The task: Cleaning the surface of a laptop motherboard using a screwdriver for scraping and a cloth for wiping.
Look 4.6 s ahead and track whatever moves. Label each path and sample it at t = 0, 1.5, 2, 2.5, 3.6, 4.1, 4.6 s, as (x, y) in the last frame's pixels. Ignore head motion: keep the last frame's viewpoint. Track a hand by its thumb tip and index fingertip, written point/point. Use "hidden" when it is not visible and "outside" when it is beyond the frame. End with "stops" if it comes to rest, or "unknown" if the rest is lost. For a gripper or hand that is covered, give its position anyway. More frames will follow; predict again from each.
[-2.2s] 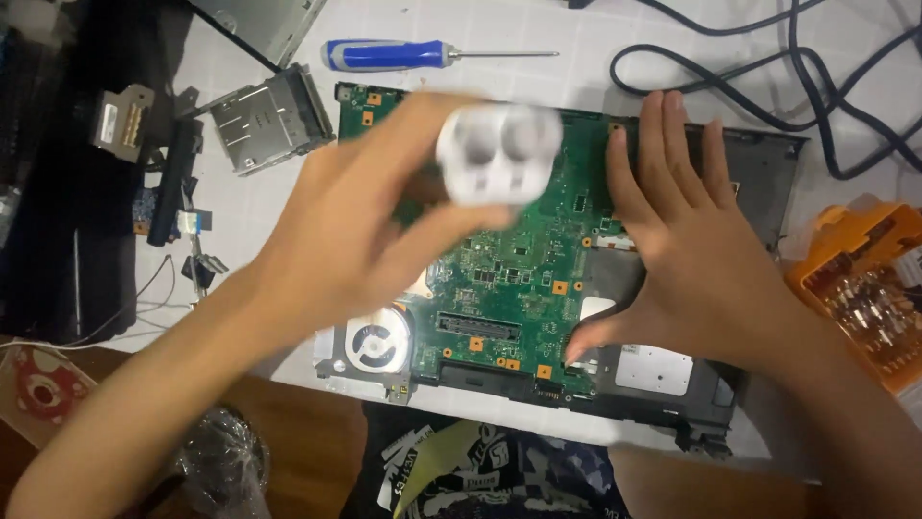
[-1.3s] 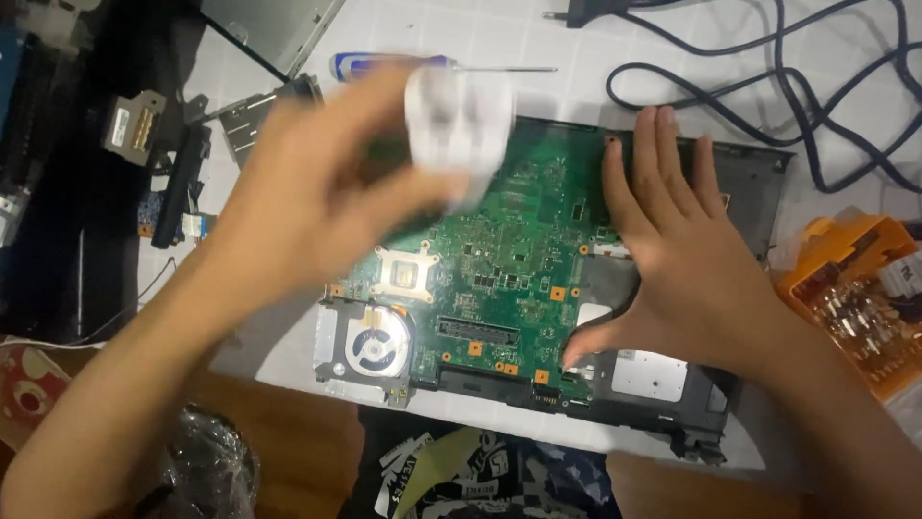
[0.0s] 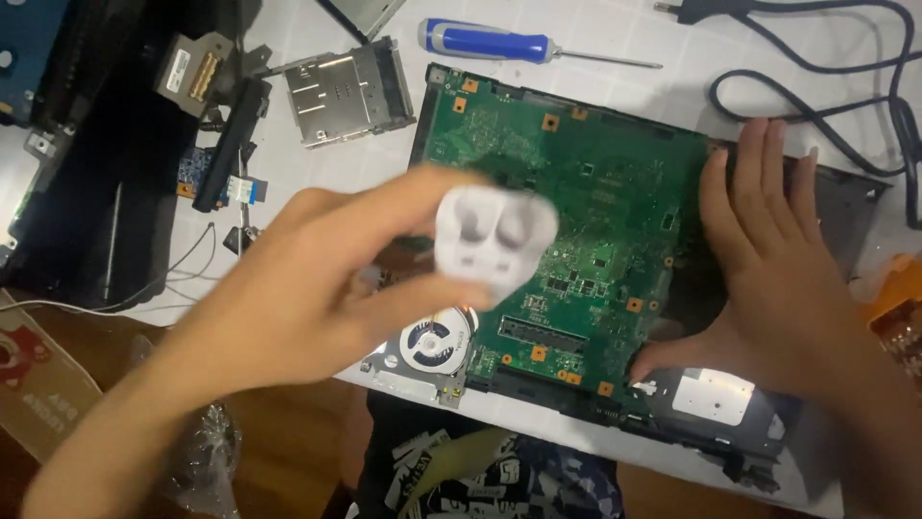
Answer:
white plastic cleaning brush: (490, 245) (439, 287) (322, 200) (480, 320) (500, 31) (433, 70) (448, 267)
left hand: (480, 301)/(509, 223) (491, 298)/(433, 261) (374, 222)/(280, 200) (506, 340)/(464, 285) (532, 57)/outside (479, 96)/(405, 38) (452, 297)/(471, 258)
right hand: (636, 384)/(709, 152) (638, 383)/(712, 147) (639, 379)/(711, 148) (597, 329)/(599, 240) (619, 294)/(694, 165) (622, 285)/(685, 160) (624, 286)/(678, 169)

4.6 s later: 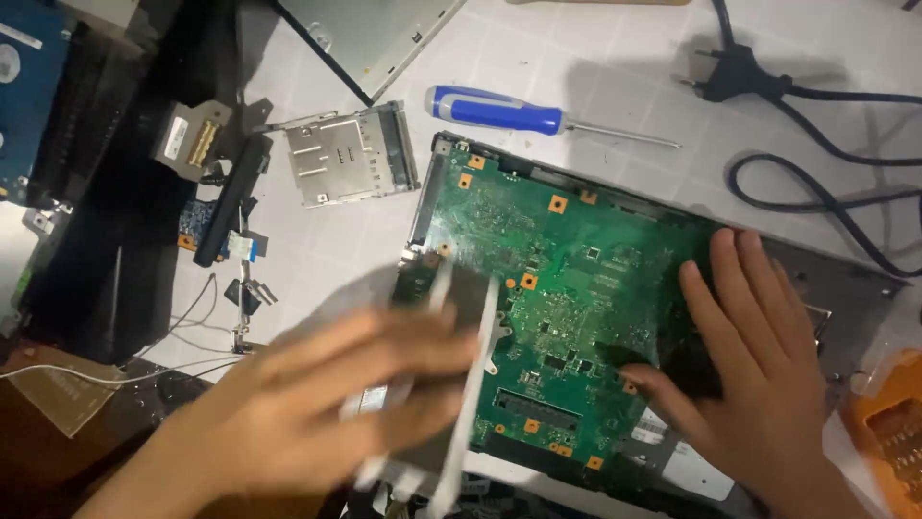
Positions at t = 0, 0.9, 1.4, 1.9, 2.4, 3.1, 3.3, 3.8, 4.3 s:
white plastic cleaning brush: (439, 382) (608, 275) (566, 322) (571, 265) (429, 370) (421, 466) (380, 406) (367, 503) (398, 478)
left hand: (444, 402)/(461, 390) (579, 310)/(632, 167) (535, 361)/(597, 295) (530, 294)/(582, 243) (490, 382)/(476, 320) (420, 451)/(470, 430) (373, 414)/(411, 354) (394, 511)/(421, 461) outside/(419, 461)
right hand: (619, 371)/(684, 269) (616, 377)/(687, 276) (619, 370)/(698, 288) (617, 369)/(691, 281) (618, 370)/(689, 275) (620, 372)/(684, 283) stops

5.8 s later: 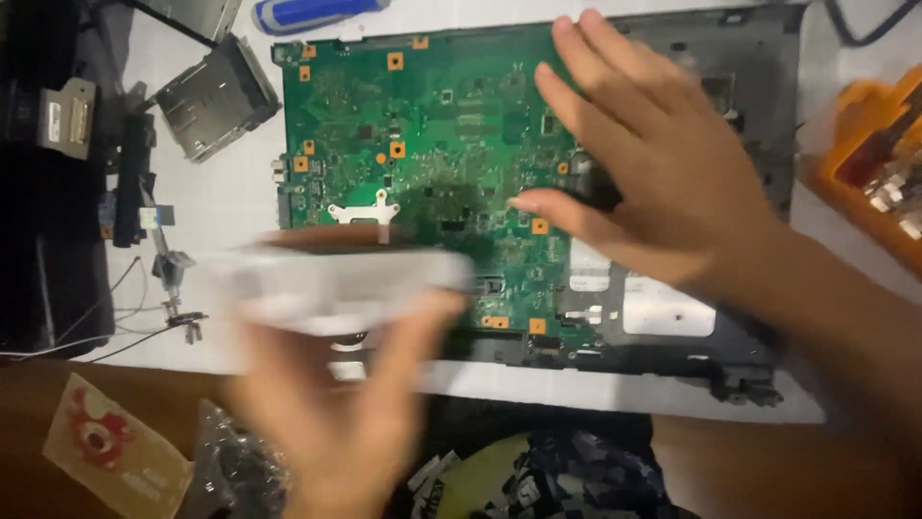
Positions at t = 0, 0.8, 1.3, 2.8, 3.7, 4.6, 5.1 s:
white plastic cleaning brush: (343, 291) (517, 206) (594, 294) (687, 33) (639, 156) (624, 220) (591, 257)
left hand: (440, 298)/(341, 253) (512, 236)/(552, 143) (549, 300)/(576, 205) (369, 142)/(374, 69) (357, 145)/(371, 80) stops
right hand: (517, 205)/(536, 76) (694, 33)/(646, 8) (578, 416)/(563, 193) (625, 115)/outside (594, 216)/(567, 115) (572, 294)/(569, 139) (559, 323)/(543, 186)

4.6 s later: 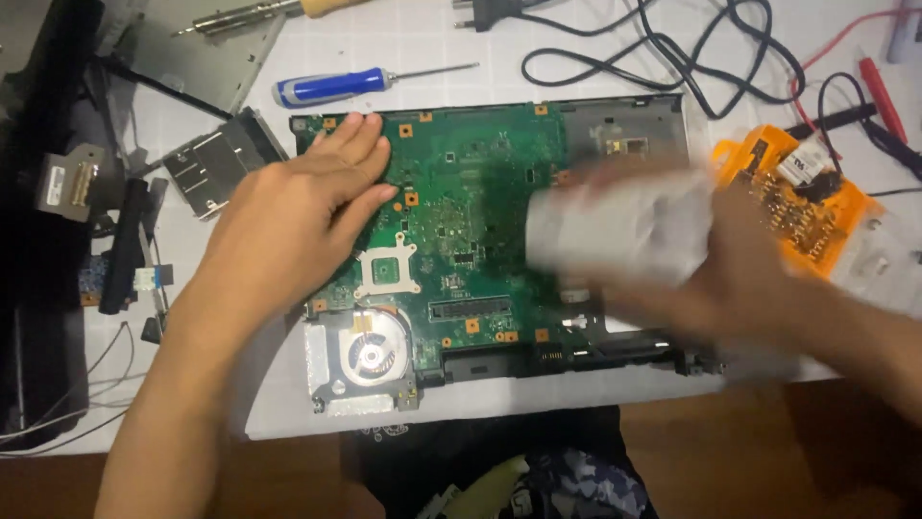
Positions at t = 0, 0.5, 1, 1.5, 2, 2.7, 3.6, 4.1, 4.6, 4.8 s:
white plastic cleaning brush: (619, 231) (607, 255) (429, 96) (415, 193) (510, 146) (515, 152) (534, 238) (533, 189) (657, 193) (607, 139)
left hand: (384, 196)/(393, 150) (384, 198)/(389, 148) (325, 167)/(318, 119) (307, 175)/(312, 179) (319, 179)/(325, 163) (321, 180)/(329, 152) (336, 170)/(331, 151) (398, 223)/(344, 229) (405, 226)/(339, 237) (403, 224)/(336, 238)
right hand: (588, 290)/(575, 180) (584, 311)/(572, 209) (397, 165)/(378, 78) (404, 249)/(366, 155) (495, 220)/(460, 145) (477, 228)/(459, 117) (506, 300)/(488, 197) (492, 269)/(475, 151) (612, 262)/(615, 170) (558, 211)/(564, 93)

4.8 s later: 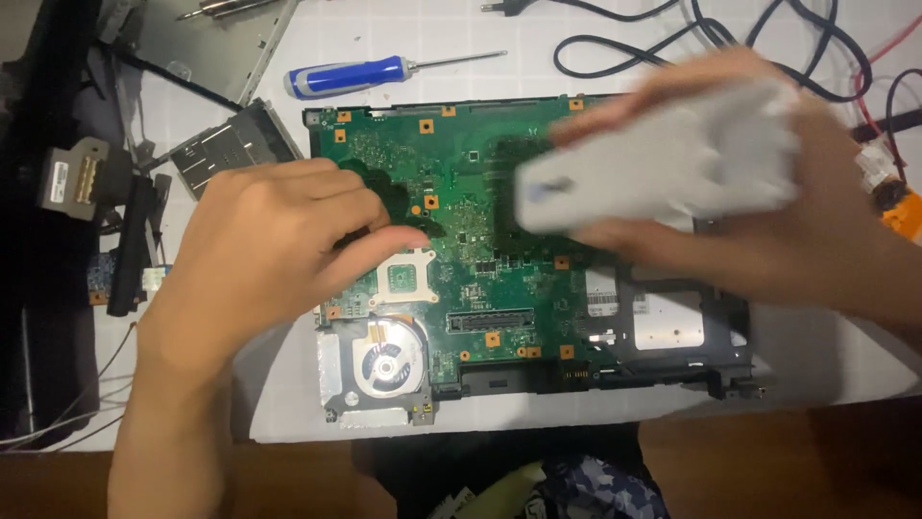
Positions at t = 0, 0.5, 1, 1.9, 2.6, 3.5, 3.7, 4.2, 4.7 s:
white plastic cleaning brush: (657, 161) (662, 134) (612, 95) (639, 66) (700, 56) (688, 115) (683, 256) (688, 356) (673, 362)
left hand: (422, 239)/(351, 250) (421, 238)/(337, 257) (424, 236)/(341, 255) (423, 233)/(342, 253) (422, 239)/(339, 261) (427, 248)/(339, 267) (428, 247)/(345, 262) (428, 245)/(351, 257) (431, 240)/(343, 262)
right hand: (594, 237)/(611, 109) (603, 196)/(630, 105) (553, 166)/(561, 70) (579, 133)/(588, 69) (634, 142)/(670, 68) (627, 188)/(648, 100) (638, 298)/(641, 197) (646, 401)/(629, 300) (635, 418)/(615, 310)

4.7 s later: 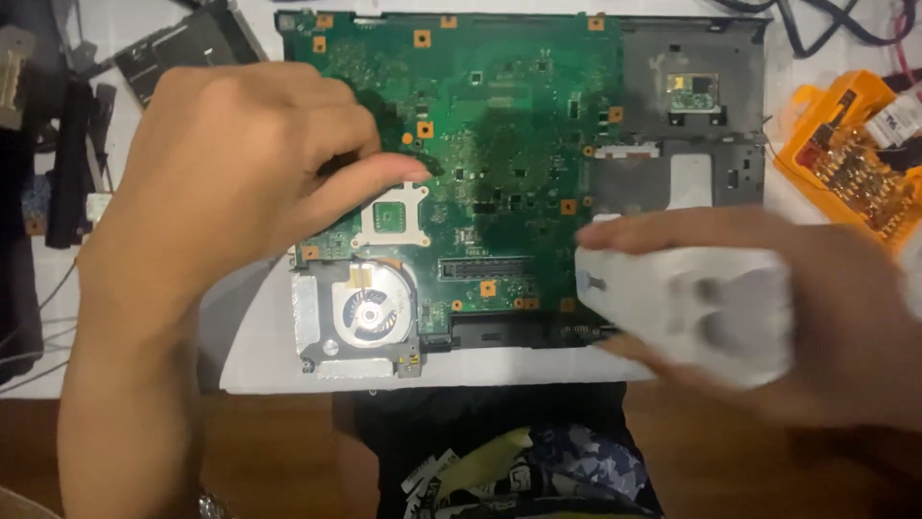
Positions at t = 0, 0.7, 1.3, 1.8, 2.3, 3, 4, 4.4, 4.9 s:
white plastic cleaning brush: (684, 306) (651, 311) (497, 232) (503, 255) (447, 193) (458, 45) (509, 154) (483, 126) (451, 217)
left hand: (418, 168)/(315, 189) (422, 166)/(325, 180) (421, 155)/(324, 178) (360, 72)/(284, 136) (342, 59)/(271, 142) (339, 58)/(262, 132) (345, 55)/(284, 114) (345, 61)/(284, 125) (292, 18)/(229, 91)
right hand: (635, 368)/(624, 247) (593, 367)/(530, 318) (462, 325)/(432, 203) (473, 313)/(449, 172) (416, 284)/(387, 139) (431, 169)/(398, 7) (513, 238)/(453, 136) (483, 208)/(421, 96) (475, 268)/(387, 151)

